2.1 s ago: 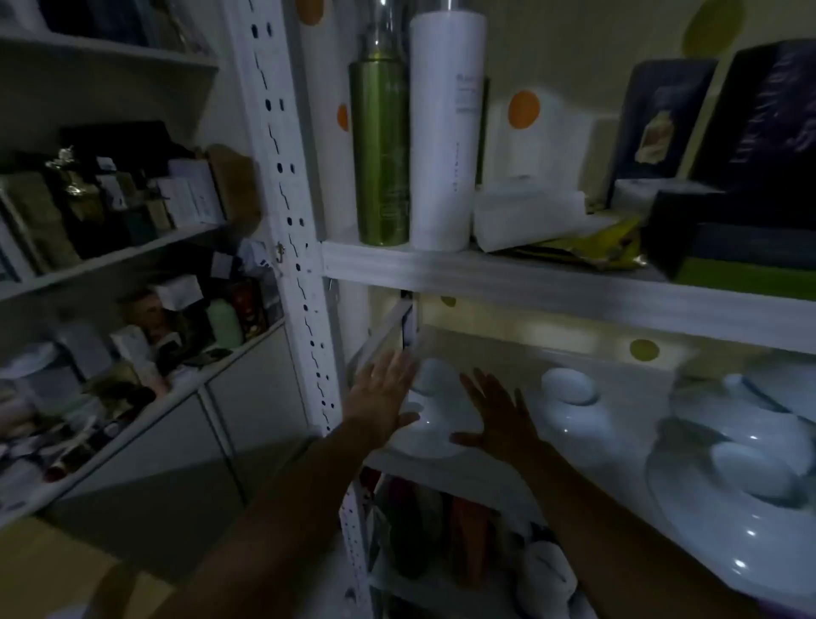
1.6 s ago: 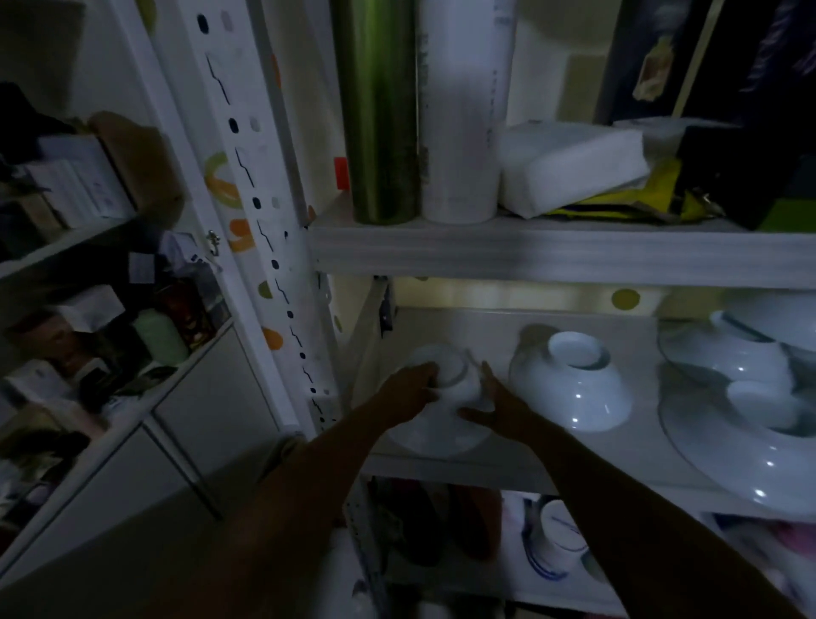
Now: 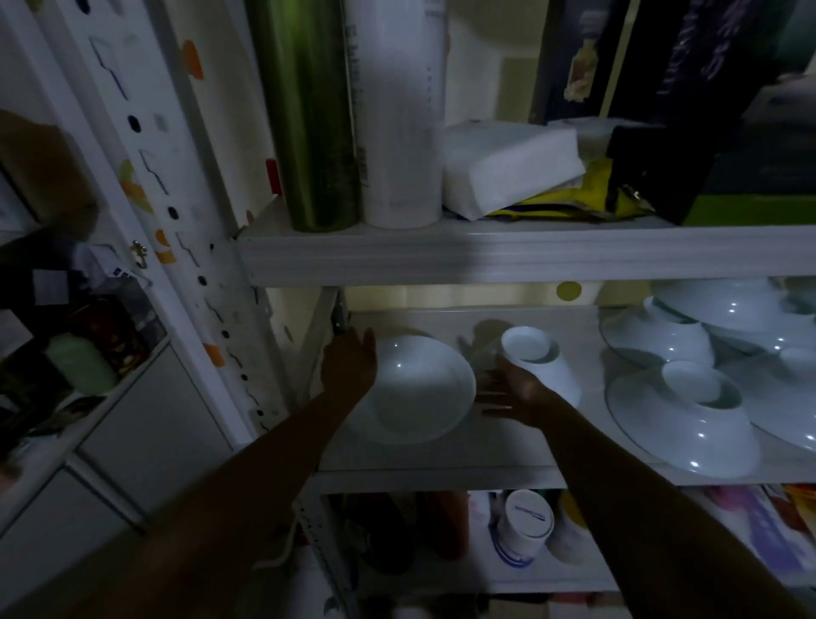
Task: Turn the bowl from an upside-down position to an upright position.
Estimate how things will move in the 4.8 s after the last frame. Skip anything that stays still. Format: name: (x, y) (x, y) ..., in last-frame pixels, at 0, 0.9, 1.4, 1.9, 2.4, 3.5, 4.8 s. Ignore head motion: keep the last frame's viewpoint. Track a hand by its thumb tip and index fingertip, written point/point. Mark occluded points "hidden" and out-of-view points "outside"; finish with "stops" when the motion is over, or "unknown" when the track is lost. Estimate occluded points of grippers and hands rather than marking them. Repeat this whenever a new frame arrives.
white ceramic bowl: (411, 389) (388, 389) stops
white ceramic bowl: (535, 365) (553, 372) (569, 348) (566, 363) (608, 364) stops
white ceramic bowl: (719, 301) (719, 301) (719, 301) (719, 301) (719, 301) (734, 300) (622, 305)
left hand: (368, 330)/(355, 338) (550, 355)/(542, 346) (529, 324)/(538, 343) (507, 320)/(507, 347) (614, 325)/(572, 294) (752, 336)/(761, 267) (598, 283)/(609, 286)
right hand: (494, 351)/(472, 379) (618, 327)/(594, 333) (614, 318)/(567, 339) (605, 317)/(580, 350) (715, 308)/(697, 314) (802, 322)/(785, 297) (682, 290)/(650, 301)

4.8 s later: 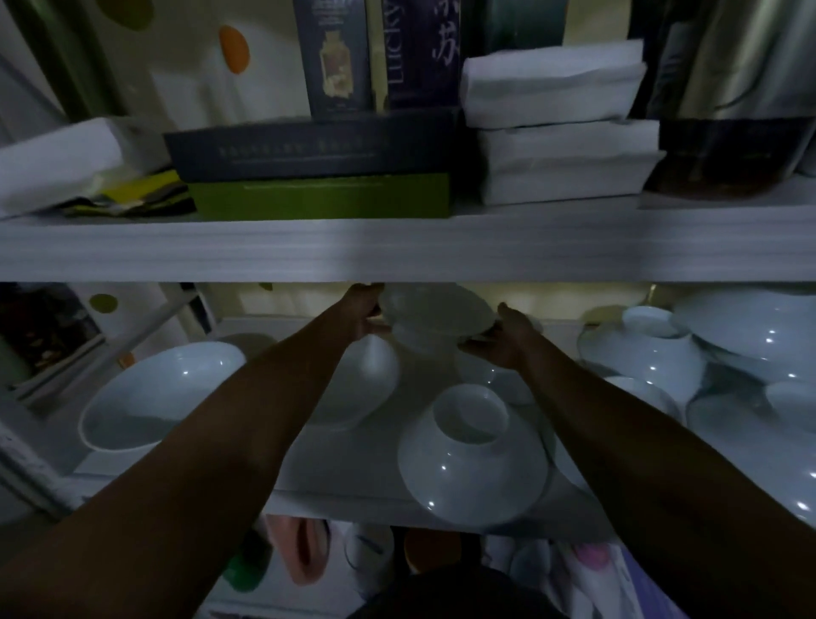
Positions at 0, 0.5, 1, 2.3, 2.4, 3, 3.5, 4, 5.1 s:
white ceramic bowl: (436, 318) (422, 322) (414, 327) (421, 316) stops
white ceramic bowl: (472, 453) (472, 453) (472, 453) (476, 449) (473, 450) (475, 400) (458, 436) (438, 417) (410, 402)
left hand: (391, 292)/(397, 296) (376, 321)/(366, 321) (373, 321)/(362, 311) (476, 466)/(468, 441) (476, 457)/(466, 428) (429, 395)/(445, 395) (406, 427)/(410, 439) (339, 404)/(343, 395) (632, 540)/(614, 428)
right hand: (491, 303)/(470, 315) (457, 331)/(455, 327) (448, 325)/(452, 315) (518, 458)/(505, 443) (512, 458)/(495, 429) (536, 349)/(505, 364) (512, 385)/(498, 402) (498, 379)/(488, 394) (661, 453)/(662, 413)

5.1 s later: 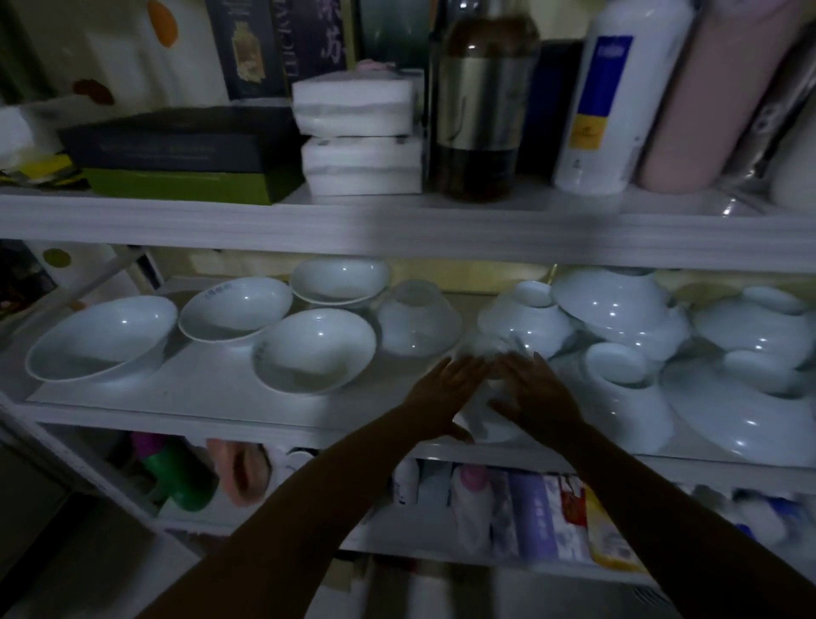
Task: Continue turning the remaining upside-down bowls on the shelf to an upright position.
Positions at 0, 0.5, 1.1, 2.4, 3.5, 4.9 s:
white ceramic bowl: (417, 319) (417, 319) (417, 319) (421, 317) (430, 283) (428, 307)
left hand: (464, 454)/(471, 375) (450, 489)/(484, 388) (470, 361)/(471, 359) (415, 318)/(414, 306) (398, 277)/(406, 285) (433, 342)/(426, 350)
right hand: (486, 390)/(500, 362) (530, 491)/(510, 395) (548, 319)/(537, 333) (449, 319)/(453, 304) (464, 313)/(465, 307) (531, 344)/(531, 348)

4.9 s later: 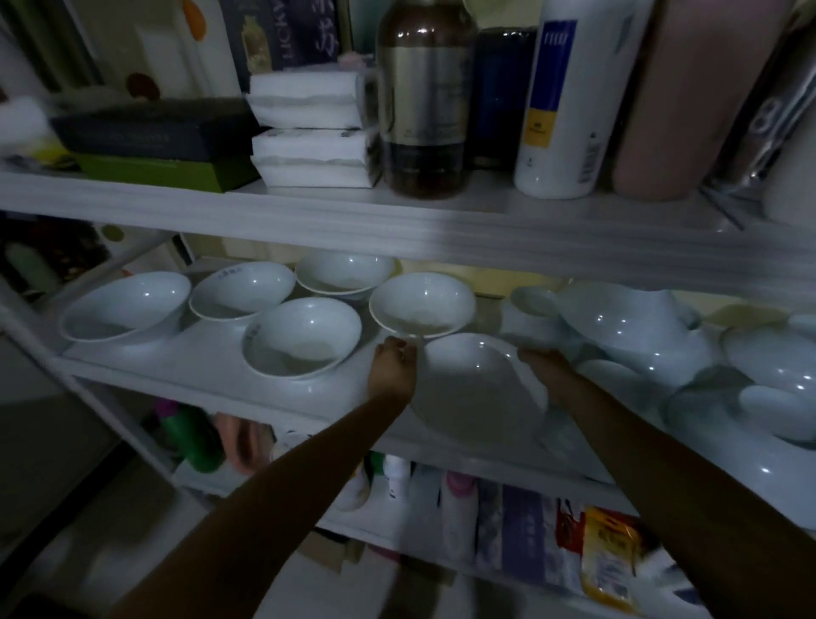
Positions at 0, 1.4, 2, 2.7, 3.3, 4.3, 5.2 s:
white ceramic bowl: (478, 389) (403, 385) stops
white ceramic bowl: (612, 402) (614, 430) (623, 400) (570, 408) (564, 403) stops
white ceramic bowl: (755, 447) (755, 447) (755, 447) (755, 447) (755, 447) (749, 461) outside
left hand: (410, 341)/(406, 347) (591, 422)/(584, 404) (598, 381)/(603, 381) (529, 335)/(510, 383) (553, 357)/(519, 340) (774, 450)/(765, 425) (762, 385)/(767, 428)
right hand: (518, 353)/(521, 357) (642, 415)/(637, 424) (678, 361)/(645, 365) (628, 356)/(611, 379) (621, 369)/(611, 395) outside outside

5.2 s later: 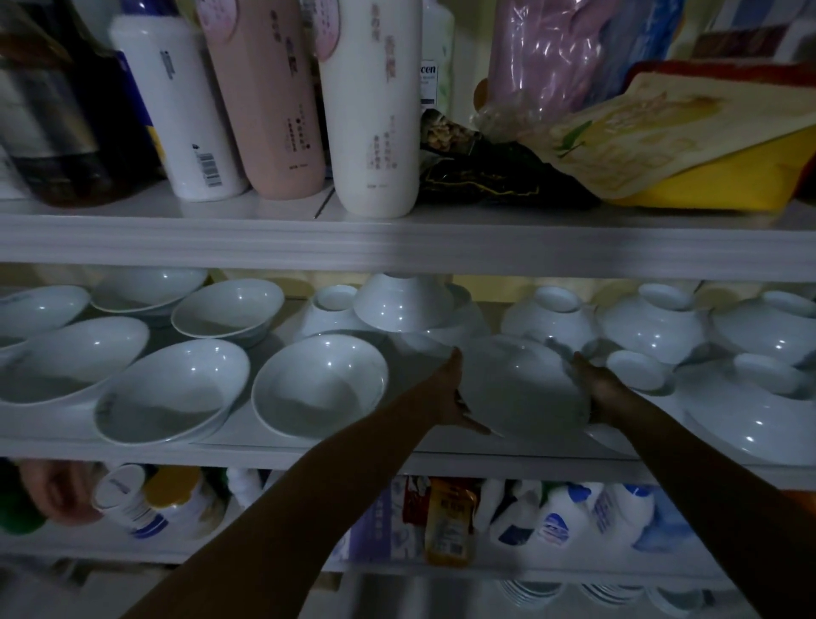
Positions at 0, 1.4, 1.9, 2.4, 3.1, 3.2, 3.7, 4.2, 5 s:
white ceramic bowl: (523, 387) (552, 387) stops
white ceramic bowl: (403, 301) (416, 307) (427, 303) (419, 323) (438, 349) (440, 352) (440, 361) (431, 374) (438, 381)
left hand: (469, 345)/(487, 380) (405, 337)/(404, 273) (413, 286)/(409, 302) (381, 337)/(406, 356) (403, 357)/(412, 359) (405, 359)/(410, 361) (401, 376)/(394, 386) (385, 374)/(369, 398) (356, 327)/(338, 302)
right hand: (569, 345)/(561, 371) (430, 337)/(455, 299) (454, 316)/(478, 320) (448, 336)/(436, 340) (471, 354)/(467, 356) (477, 354)/(473, 358) (483, 359)/(483, 365) (455, 376)/(487, 366) (396, 334)/(402, 306)

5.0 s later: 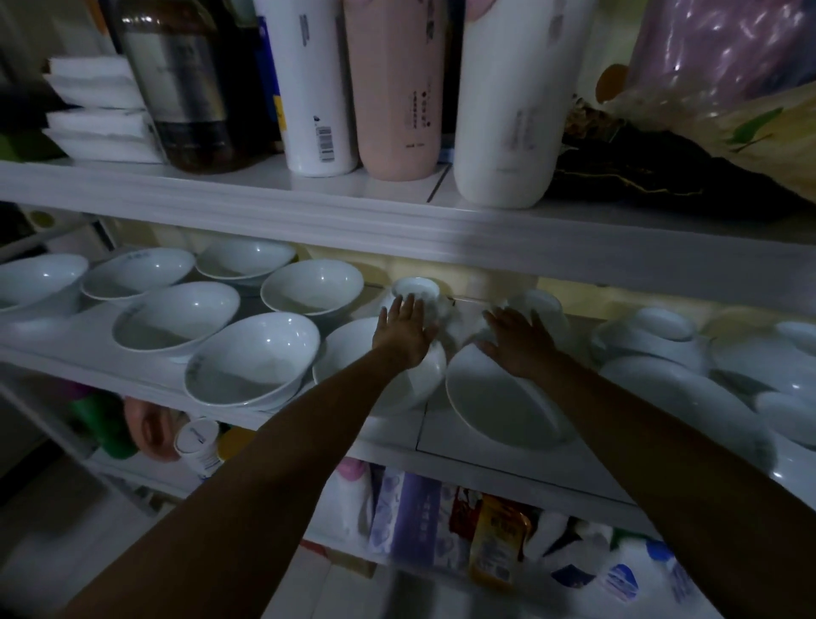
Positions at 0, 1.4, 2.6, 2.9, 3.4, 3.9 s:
white ceramic bowl: (416, 306) (430, 282) (414, 289) stops
white ceramic bowl: (535, 322) (535, 322) (523, 316) (517, 291) (524, 312) (526, 307)
left hand: (435, 323)/(418, 294) (393, 272)/(411, 272) (457, 305)/(460, 270) (486, 302)/(481, 298) (489, 324)/(495, 307) (517, 333)/(507, 321)
right hand: (476, 336)/(484, 308) (446, 314)/(449, 312) (522, 310)/(537, 303) (531, 288)/(542, 289) (544, 294)/(538, 302) (575, 332)/(582, 329)

